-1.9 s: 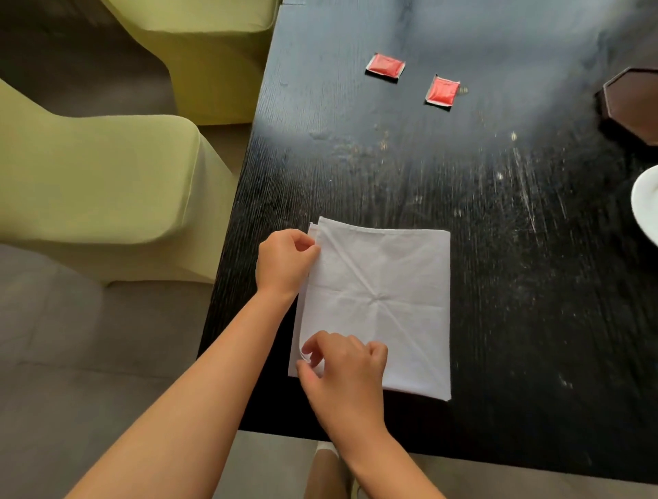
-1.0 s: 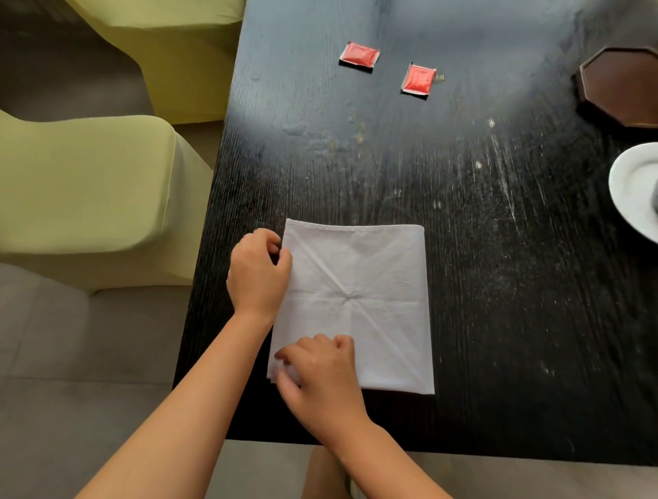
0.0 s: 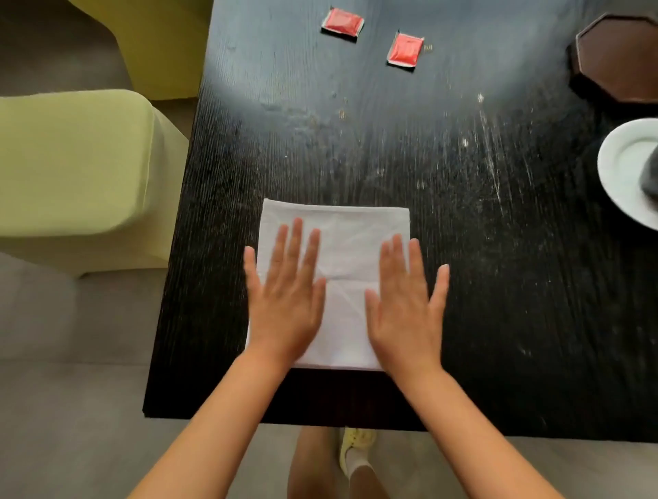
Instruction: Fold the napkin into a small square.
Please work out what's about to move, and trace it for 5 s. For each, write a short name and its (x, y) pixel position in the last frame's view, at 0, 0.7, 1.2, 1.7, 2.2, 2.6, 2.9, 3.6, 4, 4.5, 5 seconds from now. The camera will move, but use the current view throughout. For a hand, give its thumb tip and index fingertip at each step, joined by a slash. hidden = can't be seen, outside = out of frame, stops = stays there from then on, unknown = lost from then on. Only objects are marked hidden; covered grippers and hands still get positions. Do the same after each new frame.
white cloth napkin: (332, 282) (332, 282) (330, 290) (337, 334) (342, 325) (339, 299) (337, 295) stops
left hand: (321, 274)/(311, 227) (287, 349)/(270, 294) (258, 366)/(261, 350) (259, 394)/(264, 393) (244, 330)/(248, 316) (255, 265)/(257, 264) (258, 257)/(258, 257) (336, 305)/(328, 262) (283, 310)/(263, 265) (376, 300)/(354, 255) (374, 329)/(341, 291)
right hand: (370, 289)/(391, 241) (389, 332)/(404, 282) (412, 354)/(414, 363) (441, 392)/(434, 394) (453, 328)/(443, 317) (413, 246)/(407, 251) (411, 245)/(408, 249) (348, 301)/(353, 259) (385, 290)/(403, 244) (425, 304)/(436, 280) (403, 296)/(405, 291)

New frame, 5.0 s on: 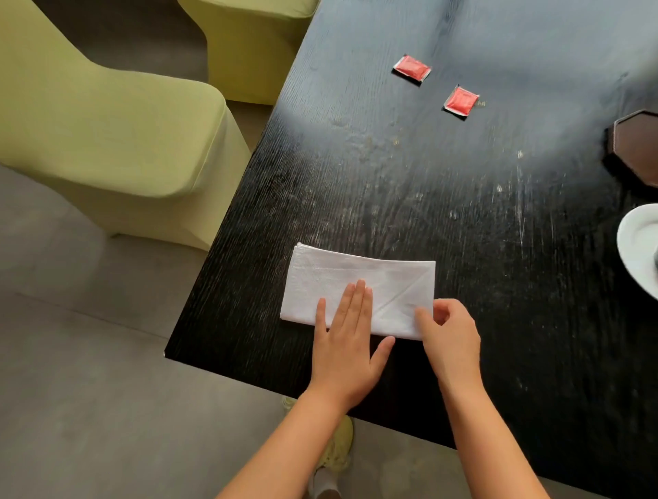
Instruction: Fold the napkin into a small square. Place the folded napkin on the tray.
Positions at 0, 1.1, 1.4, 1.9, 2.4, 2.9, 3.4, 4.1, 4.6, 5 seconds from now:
white cloth napkin: (359, 291) (315, 285) (319, 286) (319, 286) (323, 290) (343, 285) (497, 246) outside outside outside
left hand: (388, 328)/(363, 291) (294, 305)/(274, 277) (312, 284)/(311, 250) (310, 289)/(306, 251) (289, 286)/(295, 286) (315, 290)/(323, 283) (448, 235)/(457, 224) outside outside outside
right hand: (420, 305)/(422, 302) (315, 291)/(321, 248) (316, 290)/(323, 251) (320, 289)/(340, 253) (358, 286)/(359, 282) (381, 283)/(380, 273) (575, 252)/(576, 233) outside outside outside

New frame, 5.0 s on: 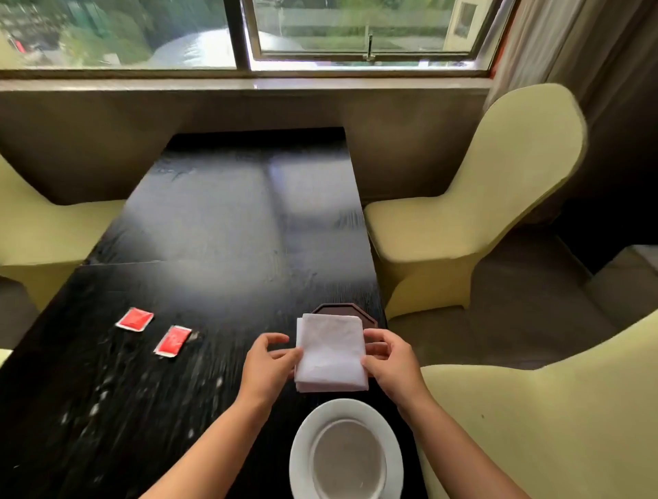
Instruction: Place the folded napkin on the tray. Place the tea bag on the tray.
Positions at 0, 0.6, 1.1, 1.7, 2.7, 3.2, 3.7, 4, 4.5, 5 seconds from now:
white cloth napkin: (331, 353) (336, 320) stops
red tea bag packet: (135, 320) (135, 320) (135, 320) (135, 320) (135, 320) (135, 320) (135, 320) (142, 319) (130, 333) (80, 376)
red tea bag packet: (173, 341) (173, 341) (173, 341) (173, 341) (173, 341) (173, 341) (173, 341) (173, 339) (171, 341) (120, 353)
left hand: (300, 350)/(293, 340) (314, 330)/(318, 310) (315, 329)/(312, 303) (326, 330)/(321, 305) (13, 423)/(1, 415) outside (90, 337)/(103, 315) (131, 323)/(144, 302) (126, 335)/(124, 324) (64, 377)/(71, 371)
right hand: (364, 362)/(357, 337) (362, 325)/(355, 309) (360, 324)/(354, 309) (346, 328)/(347, 304) (103, 377)/(124, 357) (67, 409)/(85, 369) (149, 341)/(160, 326) (174, 336)/(190, 336) (181, 341)/(187, 335) (120, 356)/(121, 353)

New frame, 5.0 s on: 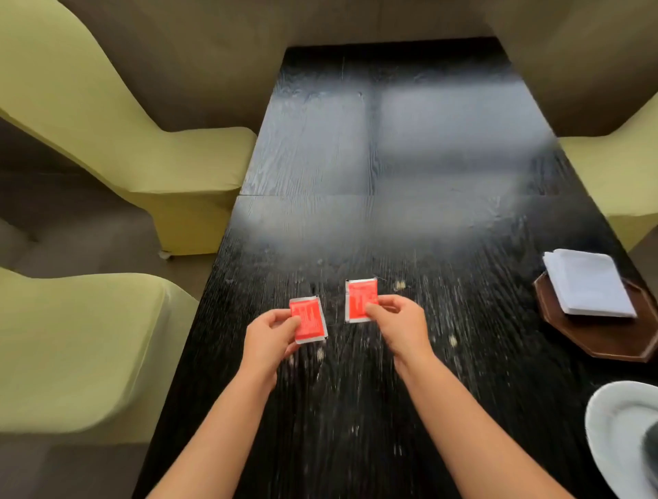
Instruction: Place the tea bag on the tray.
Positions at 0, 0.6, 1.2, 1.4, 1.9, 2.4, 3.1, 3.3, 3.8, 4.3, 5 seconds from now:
red tea bag packet: (307, 320) (306, 331) hidden hidden outside outside outside outside (608, 337) (606, 335) (610, 338)
red tea bag packet: (361, 300) (354, 333) hidden hidden outside outside outside outside (608, 336) (606, 334) (611, 338)
left hand: (297, 320)/(300, 313) (320, 335)/(316, 313) unknown
right hand: (363, 304)/(365, 301) (353, 347)/(373, 342) outside unknown

